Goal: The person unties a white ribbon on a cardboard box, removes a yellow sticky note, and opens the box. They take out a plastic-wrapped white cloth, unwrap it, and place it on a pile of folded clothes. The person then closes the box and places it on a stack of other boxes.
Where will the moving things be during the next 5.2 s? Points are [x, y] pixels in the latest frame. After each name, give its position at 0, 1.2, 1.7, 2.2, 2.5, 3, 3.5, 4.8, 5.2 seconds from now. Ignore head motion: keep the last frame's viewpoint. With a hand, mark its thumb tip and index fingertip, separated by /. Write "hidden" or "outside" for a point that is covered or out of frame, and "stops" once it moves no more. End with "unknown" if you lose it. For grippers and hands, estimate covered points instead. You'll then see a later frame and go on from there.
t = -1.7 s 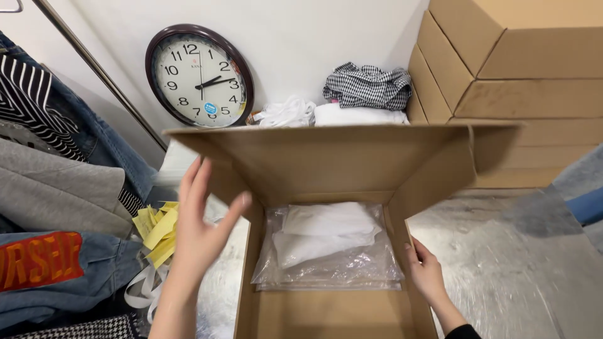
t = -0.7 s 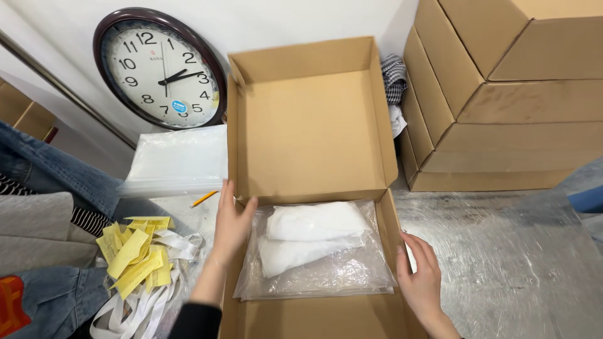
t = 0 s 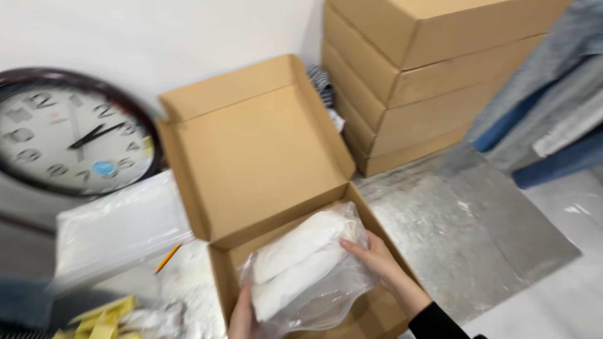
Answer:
folded white cloth: [301, 259] [449, 225] [456, 214] [434, 169] [434, 169] [434, 169] [434, 169] [424, 170] [475, 208]
clear plastic bag: [309, 273] [437, 242] [440, 234] [419, 218] [416, 219] [424, 220] [424, 225] [451, 222] [455, 243]
left hand: [249, 279]/[258, 282] [438, 257]/[418, 236] [475, 252]/[484, 240] [462, 237]/[458, 227] [462, 304]/[452, 284] [459, 292]/[453, 289] [464, 302]/[464, 298] [533, 249]/[516, 244] [440, 202]/[421, 203]
right hand: [342, 241]/[347, 233] [534, 221]/[535, 213] [567, 213]/[547, 216] [555, 252]/[548, 237] [562, 253]/[558, 236] [467, 287]/[462, 276] [554, 245]/[550, 239] [431, 158]/[458, 172] [484, 195]/[486, 190]

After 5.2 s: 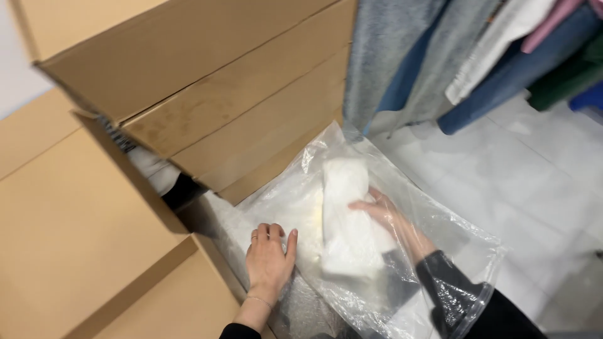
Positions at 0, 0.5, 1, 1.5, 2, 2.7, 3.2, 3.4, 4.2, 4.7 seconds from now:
cardboard box with hinged lid: [94, 264] [94, 264] [94, 264] [94, 264] [94, 264] [111, 291] outside outside [132, 255] [132, 255]
folded white cloth: [349, 218] outside [506, 246] [322, 230] [206, 297] [252, 287] [280, 293] [283, 272] [127, 292] [97, 207]
clear plastic bag: [363, 235] [335, 228] [364, 168] stops
left hand: [296, 234]/[283, 234] [299, 232]/[277, 205] [453, 270]/[446, 248] [296, 239]/[295, 226] [111, 325]/[114, 311] outside outside outside outside [26, 248]/[38, 229]
right hand: [349, 206]/[365, 187] outside/[491, 301] [523, 253]/[533, 223] [336, 222]/[350, 187] [182, 312]/[201, 268] [247, 281]/[248, 280] [269, 286]/[269, 281] [275, 284]/[272, 276] [98, 315]/[106, 292] [98, 188]/[132, 180]

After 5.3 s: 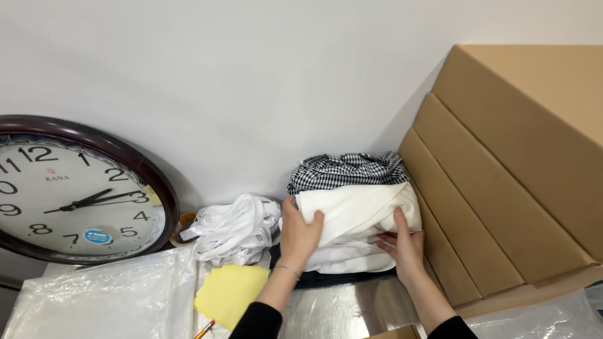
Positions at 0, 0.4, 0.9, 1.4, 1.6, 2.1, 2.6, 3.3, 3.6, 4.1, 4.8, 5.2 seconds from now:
cardboard box with hinged lid: [396, 334] [396, 334] [396, 334] outside outside outside outside hidden outside outside outside outside
folded white cloth: [358, 212] [350, 210] [357, 216] [364, 232] stops
left hand: [317, 212]/[293, 194] [353, 223]/[353, 195] [343, 240]/[347, 205] outside outside outside unknown
right hand: [394, 206]/[404, 219] [355, 218]/[359, 197] [394, 240]/[393, 203] outside outside outside outside outside outside outside outside outside

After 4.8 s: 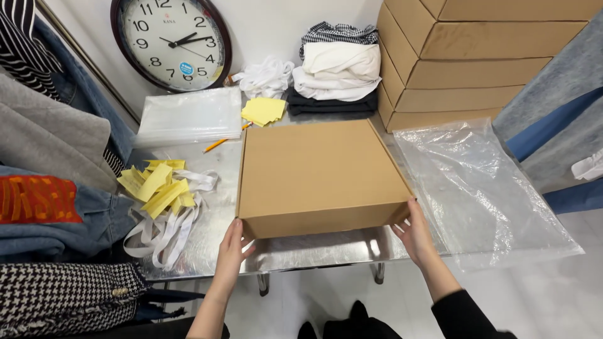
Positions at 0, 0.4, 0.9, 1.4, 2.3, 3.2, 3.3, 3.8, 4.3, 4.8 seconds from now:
cardboard box with hinged lid: [322, 177] [315, 180] outside outside outside outside stops
clear plastic bag: [476, 193] [476, 193] [476, 193] [476, 193] [476, 193] [430, 208] [408, 207] [355, 204] [357, 209] [358, 212]
left hand: [238, 224]/[238, 217] [241, 227]/[245, 229] [277, 112]/[277, 105] outside outside [406, 207]/[390, 191] [388, 223]/[370, 205] [351, 256]/[339, 239] [325, 226]/[307, 209] [355, 177]/[351, 157]
right hand: [411, 200]/[406, 194] [393, 204]/[389, 205] [543, 88]/[530, 77] outside outside [459, 219]/[467, 197] [444, 221]/[447, 196] [375, 212]/[374, 191] [427, 219]/[432, 203] [361, 165]/[354, 147]

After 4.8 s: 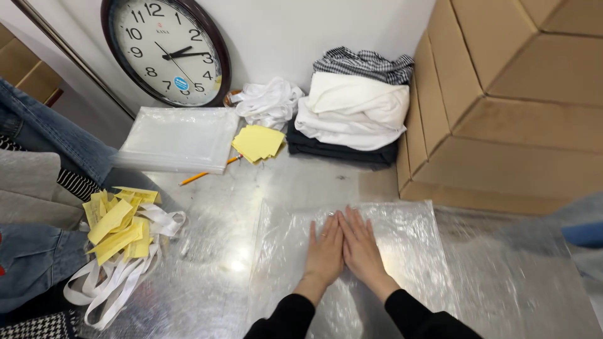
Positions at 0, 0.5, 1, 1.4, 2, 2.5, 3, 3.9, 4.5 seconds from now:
clear plastic bag: [349, 268] [355, 247] [351, 271] [344, 282] [332, 281] [277, 269] [286, 270] [333, 304] [337, 276]
left hand: [339, 247]/[339, 220] [294, 210]/[282, 192] [343, 288]/[337, 257] [262, 311]/[254, 282] outside/[241, 327] outside outside [258, 277]/[257, 284] [278, 249]/[270, 261]
right hand: [346, 238]/[342, 213] [407, 221]/[410, 200] [352, 271]/[351, 245] [404, 325]/[408, 297] [413, 315]/[413, 287] [361, 256]/[356, 237] outside [423, 300]/[409, 288] [400, 262]/[407, 268]

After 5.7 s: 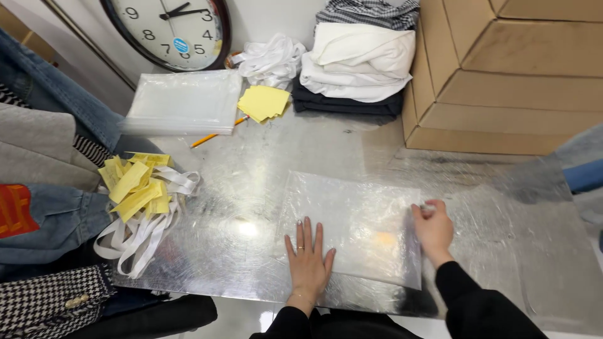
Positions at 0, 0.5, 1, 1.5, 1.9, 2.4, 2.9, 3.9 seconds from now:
clear plastic bag: [351, 228] [353, 233] [353, 235] [352, 225] [321, 203] [198, 102] [178, 100] [128, 82]
left hand: [335, 248]/[320, 222] [316, 251]/[298, 226] [290, 237]/[275, 218] [288, 207]/[286, 215] [266, 182]/[265, 186] [152, 100]/[153, 100] [140, 110]/[141, 115] [175, 107]/[182, 102]
right hand: [412, 207]/[423, 203] [359, 261]/[369, 236] [416, 254]/[437, 240] [411, 223]/[415, 225] [378, 223]/[393, 226] [282, 121]/[296, 116] [232, 96]/[241, 92] [260, 138]/[261, 138]

